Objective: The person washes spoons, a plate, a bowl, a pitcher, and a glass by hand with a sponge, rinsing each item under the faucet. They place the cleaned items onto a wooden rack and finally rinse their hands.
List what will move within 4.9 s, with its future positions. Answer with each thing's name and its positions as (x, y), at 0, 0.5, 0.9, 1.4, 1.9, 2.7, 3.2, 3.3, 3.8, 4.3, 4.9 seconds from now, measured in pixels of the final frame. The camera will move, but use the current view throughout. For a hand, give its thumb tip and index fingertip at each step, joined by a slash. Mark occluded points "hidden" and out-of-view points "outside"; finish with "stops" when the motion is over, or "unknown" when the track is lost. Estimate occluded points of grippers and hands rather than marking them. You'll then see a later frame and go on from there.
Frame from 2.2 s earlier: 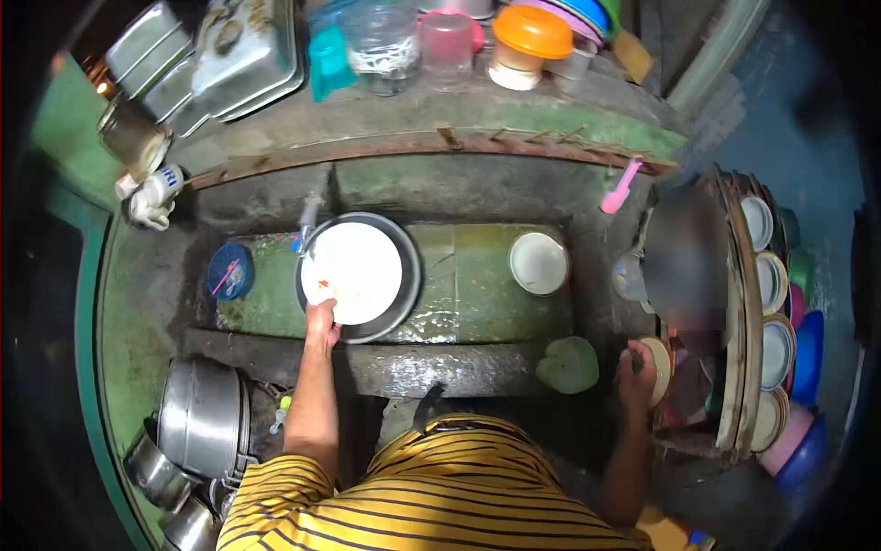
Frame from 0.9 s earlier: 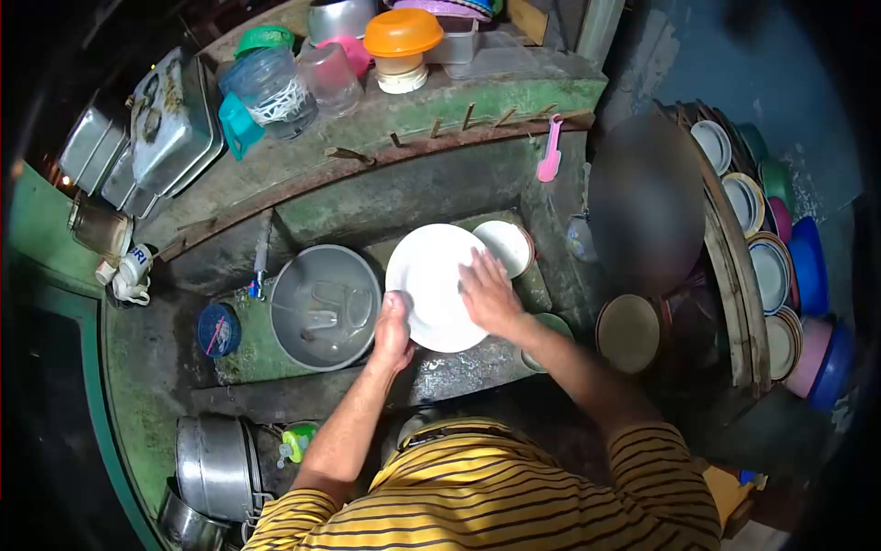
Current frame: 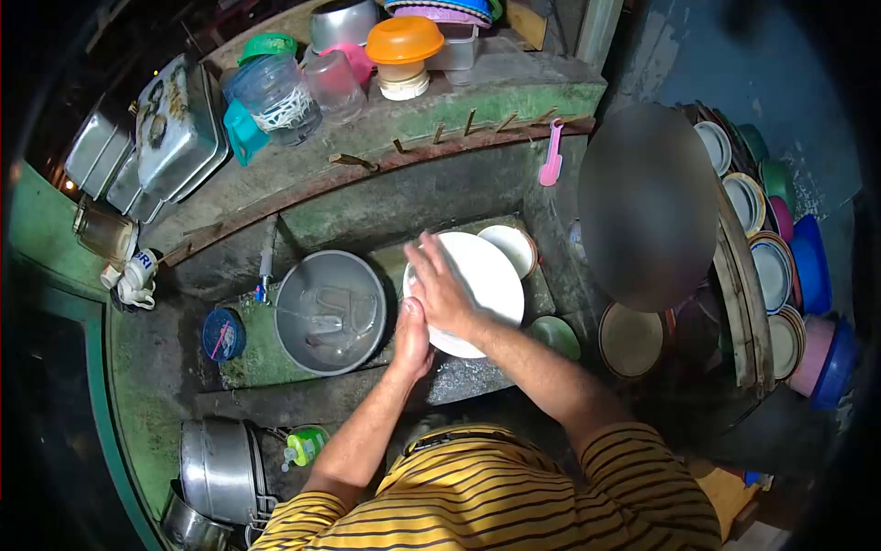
large white plate: (465, 293) (445, 279) (441, 295) (432, 304) (440, 308) (445, 271) (615, 343) (636, 343) (640, 327) (631, 333) (631, 333)
white plate: (509, 249) (509, 249) (509, 249) (509, 249) (509, 249) (509, 249) (509, 249) (509, 249) (503, 253) (501, 257) (451, 283)
small dark scouring sponge: (416, 282) (426, 271) (434, 262) (445, 250) hidden hidden hidden hidden hidden (666, 363) (643, 337)
left hand: (404, 294)/(424, 279) (456, 328)/(446, 293) (379, 291)/(404, 281) (399, 302)/(409, 298) (405, 303)/(412, 293) (438, 326)/(444, 315) (528, 347)/(535, 340) (507, 310)/(508, 305) (480, 264)/(470, 260) (478, 267)/(469, 264) (431, 304)/(429, 283)
right hand: (416, 281)/(412, 245) (454, 244)/(438, 247) (491, 286)/(476, 273) (442, 255)/(439, 233) (395, 281)/(393, 275) (469, 244)/(482, 227) (650, 364)/(649, 349) (662, 366)/(664, 355) (666, 345)/(668, 343) (653, 350)/(659, 353) (673, 339)/(675, 338)

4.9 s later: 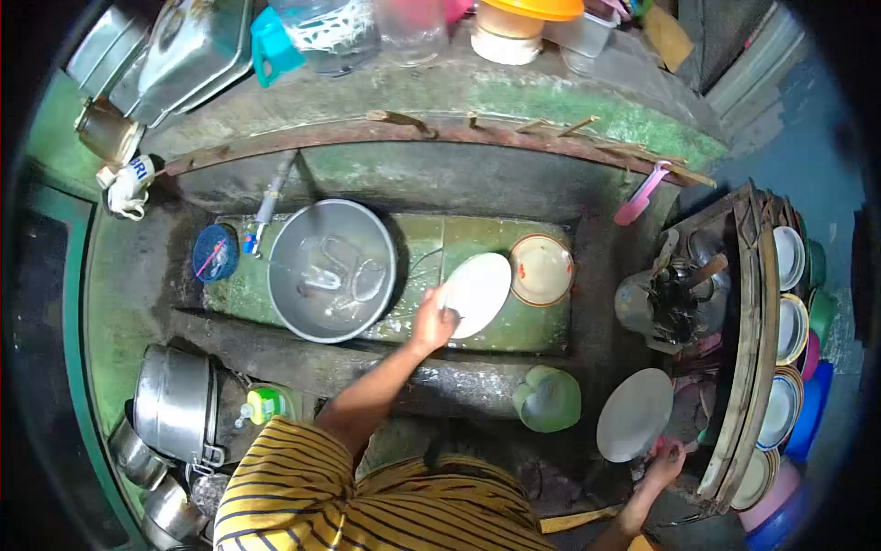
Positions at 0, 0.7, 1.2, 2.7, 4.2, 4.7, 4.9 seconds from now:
white plate: (475, 295) (298, 273) (309, 255) (482, 348) (433, 315) (462, 331) (461, 325)
small dark scouring sponge: (644, 429) (631, 385) (601, 442) (425, 324) (485, 294) (482, 283) (430, 327)
left hand: (444, 307)/(450, 284) (290, 295)/(288, 274) (298, 282)/(298, 256) (418, 331)/(429, 301) (381, 307)/(393, 277) (413, 322)/(420, 291) (401, 315)/(417, 287)
right hand: (669, 437)/(671, 437) (619, 362)/(625, 360) (628, 400)/(632, 393) (426, 339)/(431, 297) (483, 304)/(501, 265) (477, 290)/(492, 252) (438, 338)/(431, 300)

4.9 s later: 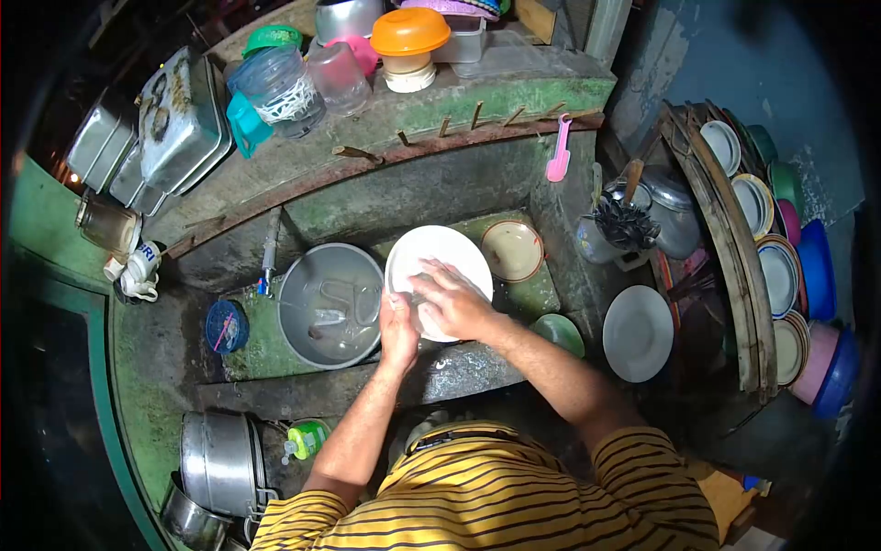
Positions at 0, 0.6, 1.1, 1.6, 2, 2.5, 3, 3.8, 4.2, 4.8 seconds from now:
white plate: (439, 281) (450, 263) (428, 292) (420, 297) (410, 282) (414, 269) (535, 320) (648, 337) stops
cream plate with brown rim: (512, 251) (512, 251) (512, 251) (512, 251) (512, 251) (512, 251) (512, 251) (515, 247) (510, 248) (353, 295)
small dark scouring sponge: (418, 295) (439, 275) (457, 256) (425, 255) hidden hidden hidden hidden (676, 362) (644, 326)
left hand: (393, 289)/(401, 273) (408, 276)/(381, 259) (422, 305)/(409, 284) (417, 312)/(406, 295) (404, 302)/(392, 282) (419, 288)/(403, 266) (500, 360)/(522, 352) (505, 268)/(504, 273) (497, 262)/(496, 258) (346, 318)/(332, 305)
right hand: (428, 302)/(413, 273) (487, 271)/(477, 252) (448, 257)/(451, 241) (421, 257)/(416, 234) (454, 240)/(455, 232) (459, 265)/(471, 249) (581, 313)/(561, 308) (672, 349)/(673, 348) (663, 351)/(671, 354) (666, 295)/(674, 296)

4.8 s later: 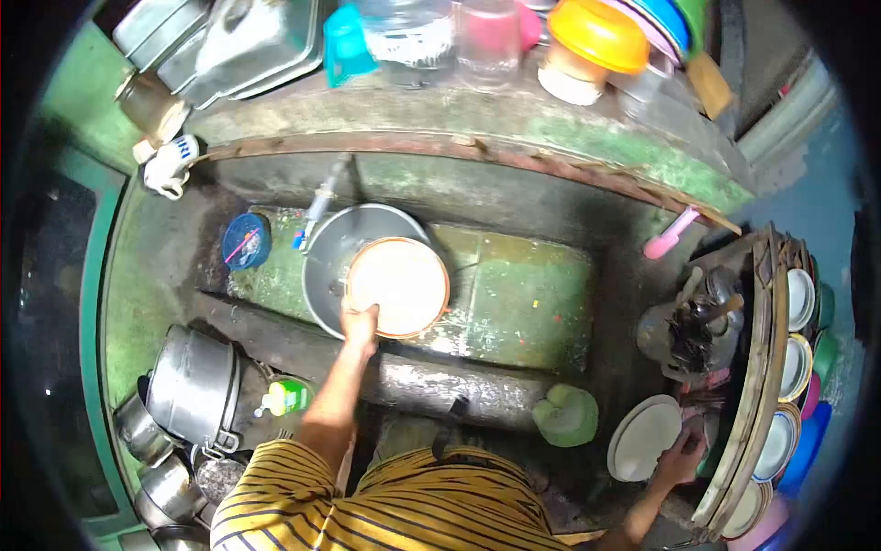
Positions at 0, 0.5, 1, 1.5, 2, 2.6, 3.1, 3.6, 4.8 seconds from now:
cream plate with brown rim: (398, 287) (333, 285) (336, 284) (396, 291) (491, 335) (493, 347) (505, 357) (509, 364) (493, 350)
small dark scouring sponge: (656, 441) (649, 394) (657, 425) (641, 434) (604, 406) (573, 397) (497, 346) (447, 359) (445, 340)
left hand: (379, 304)/(369, 282) (322, 296)/(320, 276) (323, 292)/(324, 276) (372, 297)/(370, 265) (447, 336)/(453, 302) (447, 334)/(453, 315) (447, 333)/(466, 325) (415, 332)/(470, 318) (418, 325)/(446, 307)
right hand: (690, 427)/(694, 430) (639, 377)/(648, 374) (649, 409)/(657, 405) (632, 421)/(640, 411) (601, 407)/(610, 396) (564, 387)/(578, 373) (491, 361)/(498, 325) (447, 372)/(447, 330) (448, 360)/(448, 316)

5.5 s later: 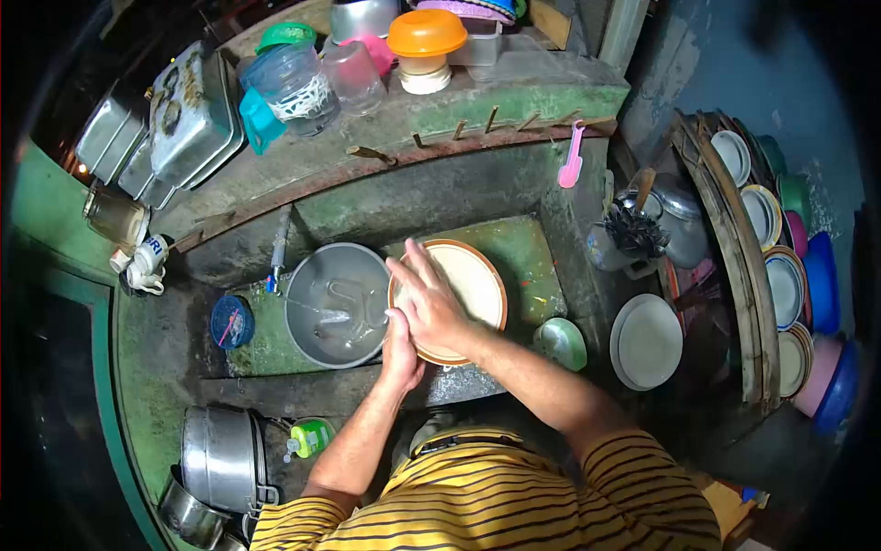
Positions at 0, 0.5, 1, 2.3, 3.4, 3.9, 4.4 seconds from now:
cream plate with brown rim: (449, 300) (442, 294) (453, 279) (443, 288) (661, 358) (655, 348) (646, 332)
left hand: (385, 305)/(414, 289) (396, 306)/(405, 286) (455, 353)/(452, 306) (398, 299)/(414, 282) (559, 367)/(567, 356) (467, 356)/(466, 350) (407, 372)/(407, 366)
right hand: (400, 296)/(398, 254) (408, 298)/(405, 258) (474, 280)/(461, 266) (422, 300)/(413, 278) (691, 368)/(699, 356) (685, 353)/(696, 346) (685, 345)/(693, 342)

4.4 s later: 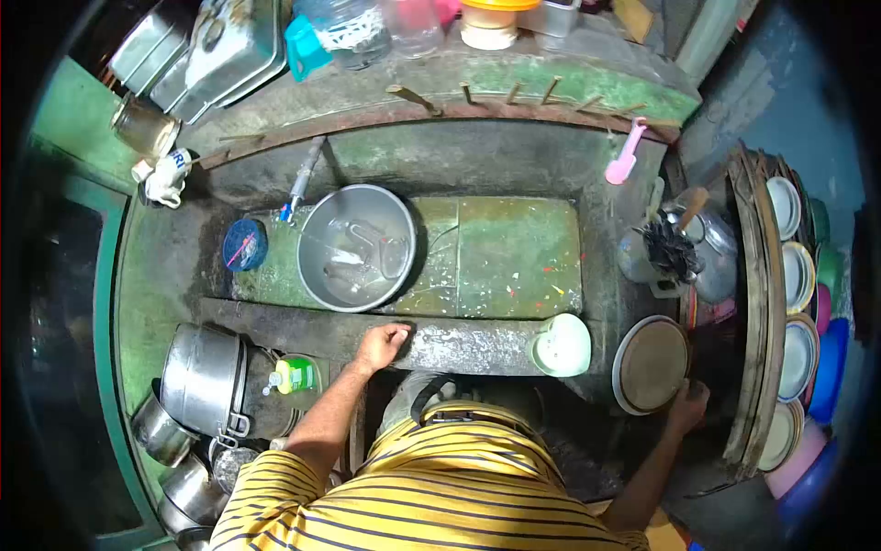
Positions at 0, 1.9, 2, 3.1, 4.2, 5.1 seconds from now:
clear drinking glass: (346, 258) (314, 245) (298, 235) (305, 234) (299, 241) (608, 176)
left hand: (405, 331)/(407, 325) (334, 246)/(359, 244) (321, 240)/(334, 231) (327, 241)/(329, 238) (296, 222)/(311, 223) (408, 290)/(408, 272)
right hand: (688, 382)/(697, 382) (341, 242)/(345, 234) (318, 240)/(321, 231) (309, 252)/(307, 241) (317, 247)/(321, 248) (633, 186)/(617, 188)

